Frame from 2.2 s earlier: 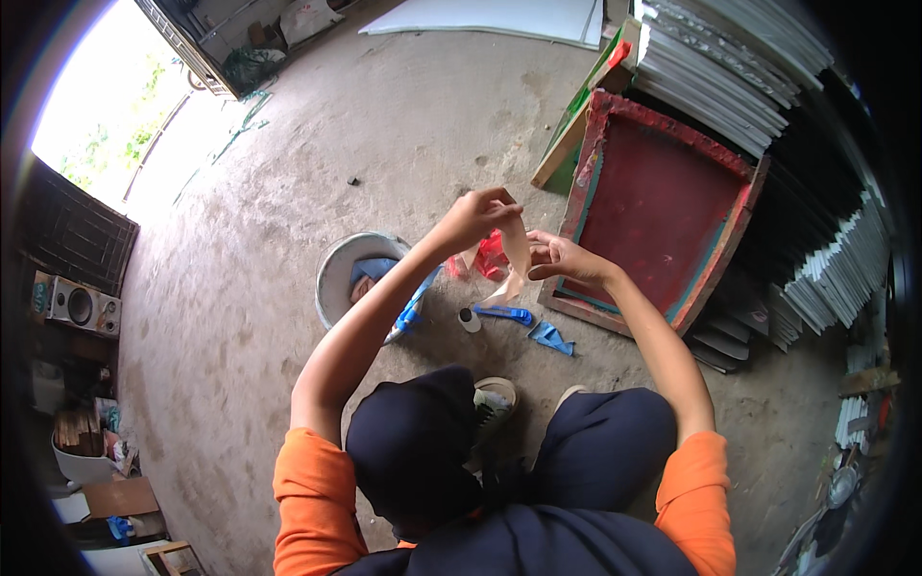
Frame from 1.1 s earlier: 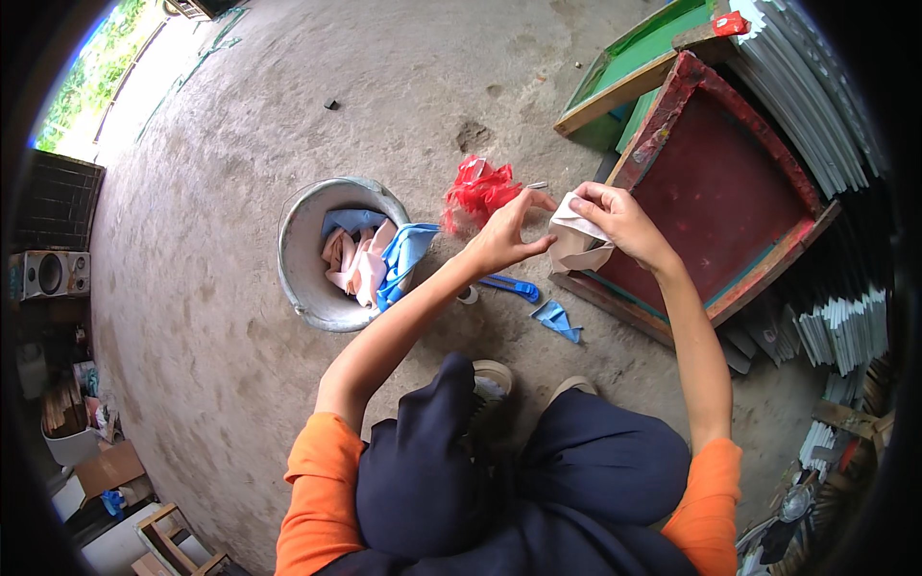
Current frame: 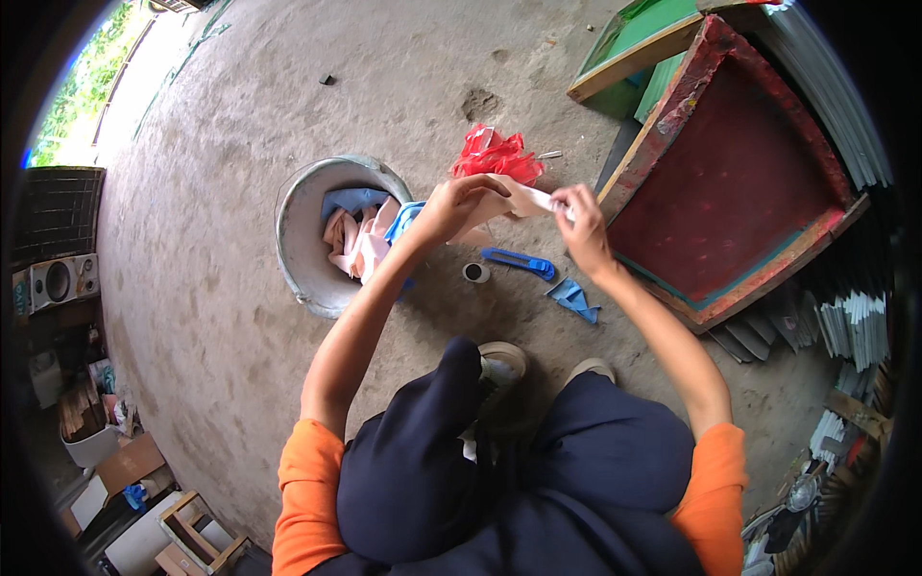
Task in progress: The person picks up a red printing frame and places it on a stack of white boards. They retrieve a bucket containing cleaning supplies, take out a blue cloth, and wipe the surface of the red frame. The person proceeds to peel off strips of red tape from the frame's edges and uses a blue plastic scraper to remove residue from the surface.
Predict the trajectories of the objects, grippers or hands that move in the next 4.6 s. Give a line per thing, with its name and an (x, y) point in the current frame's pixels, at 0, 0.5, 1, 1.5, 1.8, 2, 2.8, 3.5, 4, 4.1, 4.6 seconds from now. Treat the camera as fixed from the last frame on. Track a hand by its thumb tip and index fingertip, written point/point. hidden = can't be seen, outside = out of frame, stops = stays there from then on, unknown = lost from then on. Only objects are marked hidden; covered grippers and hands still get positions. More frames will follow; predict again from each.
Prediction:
pale pink cloth strip: (516, 199) (488, 215) (478, 190) (479, 103) (510, 172) (498, 218) (559, 228) (546, 246) (544, 215) (546, 223) (539, 239)
blue utility knife: (519, 262) (512, 259) (608, 220) (725, 123) (711, 227) (692, 290) (709, 276) (722, 307) (711, 313) (707, 310) (662, 271)
left hand: (487, 197)/(504, 192) (477, 203)/(490, 194) (477, 160)/(495, 140) outside (536, 86)/(564, 35) (532, 150)/(561, 106) (568, 171)/(588, 146) (584, 180)/(616, 151) (568, 173)/(604, 130) (570, 180)/(608, 135) (571, 184)/(607, 138)
right hand: (556, 212)/(556, 204) (533, 273)/(528, 250) (599, 245)/(593, 224) (694, 178)/(663, 103) (698, 261)/(682, 203) (695, 309)/(690, 268) (695, 303)/(693, 262) (720, 322)/(719, 310) (712, 321)/(724, 316) (708, 317)/(721, 313) (669, 286)/(687, 275)

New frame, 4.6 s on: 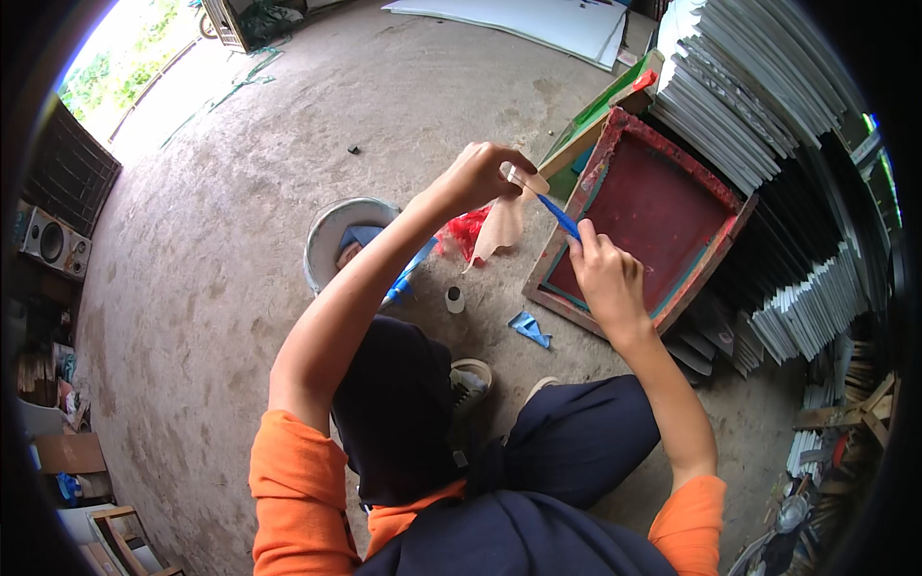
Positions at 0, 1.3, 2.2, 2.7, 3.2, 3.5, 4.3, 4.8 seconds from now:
pale pink cloth strip: (503, 222) (507, 223) (509, 228) (510, 195) (515, 204) (514, 207) (499, 223) (499, 227)
blue utility knife: (568, 225) (556, 232) (568, 233) (579, 231) (577, 223) (564, 216) (540, 223) (536, 227)
left hand: (519, 191)/(535, 169) (511, 195)/(535, 179) (517, 198)/(535, 182) (518, 173)/(533, 154) (521, 175)/(539, 155) (521, 178)/(541, 158) (499, 193)/(524, 179) (494, 194)/(517, 180)
right hand: (578, 244)/(587, 235) (566, 245)/(572, 241) (575, 250)/(583, 250) (584, 247)/(595, 244) (581, 238)/(592, 235) (571, 229)/(580, 224) (553, 233)/(555, 228) (548, 237)/(552, 233)

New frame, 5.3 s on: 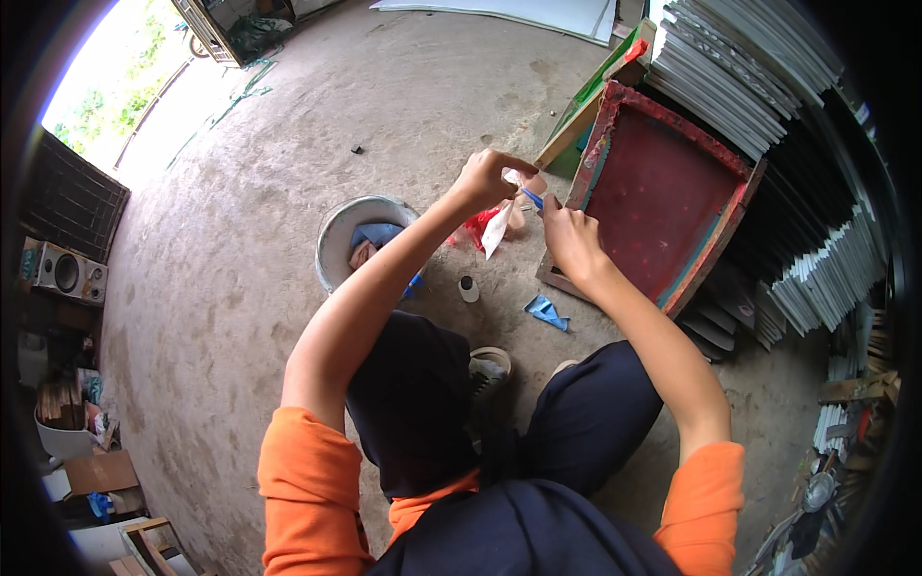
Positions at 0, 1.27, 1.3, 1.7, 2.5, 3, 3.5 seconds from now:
pale pink cloth strip: (510, 216) (481, 189) (486, 190) (540, 195) (515, 210) (501, 191) (501, 202)
blue utility knife: (540, 203) (578, 191) (580, 190) (583, 188) (605, 177) (597, 206) (586, 206)
left hand: (508, 189)/(529, 167) (496, 163)/(487, 121) (497, 165)/(491, 122) (556, 206)/(563, 154) (528, 183)/(538, 171) (520, 160)/(525, 146) (517, 172)/(532, 151)
right hand: (550, 215)/(554, 212) (579, 200)/(594, 209) (578, 198)/(594, 206) (554, 183)/(567, 184) (596, 181)/(597, 194) (598, 216)/(608, 212) (585, 217)/(599, 211)

